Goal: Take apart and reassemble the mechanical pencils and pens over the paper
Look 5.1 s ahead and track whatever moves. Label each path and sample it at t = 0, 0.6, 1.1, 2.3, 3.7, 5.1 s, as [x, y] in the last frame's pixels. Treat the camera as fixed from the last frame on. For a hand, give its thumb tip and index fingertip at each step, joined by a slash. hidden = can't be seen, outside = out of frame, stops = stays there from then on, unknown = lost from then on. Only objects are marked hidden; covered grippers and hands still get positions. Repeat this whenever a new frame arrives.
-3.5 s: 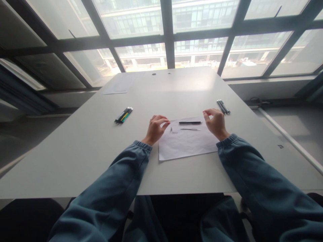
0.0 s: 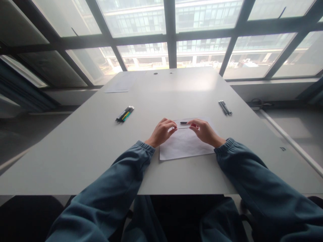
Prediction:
black pen barrel: [186, 123] [186, 123] [186, 123] [186, 123] [186, 123] [194, 120]
thin pen refill: [186, 128] [185, 129] [185, 128] [186, 128] [184, 130] [172, 119]
silver pen tip cone: [172, 129] [172, 129] [172, 129] [175, 126] [178, 130] [166, 120]
left hand: [177, 129]/[177, 130] [178, 129]/[178, 130] [177, 130]/[177, 122] [177, 126]/[176, 125] [181, 131]/[181, 130] [168, 120]/[169, 122]
right hand: [190, 127]/[187, 126] [187, 131]/[186, 132] [188, 129]/[187, 131] [189, 128]/[188, 131] [187, 130]/[186, 134] [196, 121]/[193, 121]

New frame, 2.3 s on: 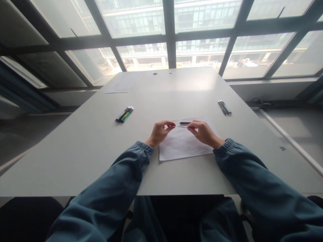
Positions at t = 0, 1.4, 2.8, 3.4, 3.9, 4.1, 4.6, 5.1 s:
thin pen refill: [185, 128] [183, 130] [172, 119] [172, 120] [175, 123] [175, 124] hidden hidden
silver pen tip cone: [174, 126] [178, 130] [166, 121] [166, 121] [170, 124] [172, 124] stops
left hand: [176, 126]/[175, 125] [180, 131]/[181, 130] [168, 120]/[168, 122] [168, 121]/[169, 122] [172, 124]/[172, 126] [174, 125]/[173, 127] [175, 125]/[175, 127] [176, 126]/[173, 125]
right hand: [189, 128]/[187, 131] [187, 130]/[186, 134] [195, 121]/[193, 121] [196, 120]/[193, 120] [191, 123]/[189, 124] [190, 124]/[187, 125] stops

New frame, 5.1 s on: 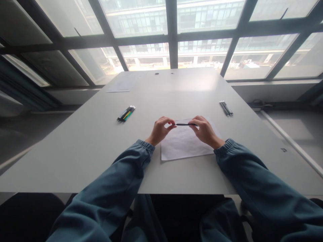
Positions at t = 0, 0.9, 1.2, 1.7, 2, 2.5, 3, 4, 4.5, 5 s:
left hand: [178, 126]/[175, 124] [177, 125]/[176, 123] [177, 125]/[176, 124] [178, 126]/[176, 125] [178, 126]/[176, 124] [178, 127]/[176, 124] [173, 121]/[171, 131] [178, 126]/[177, 119] [174, 121]/[171, 132] [177, 124]/[175, 126]

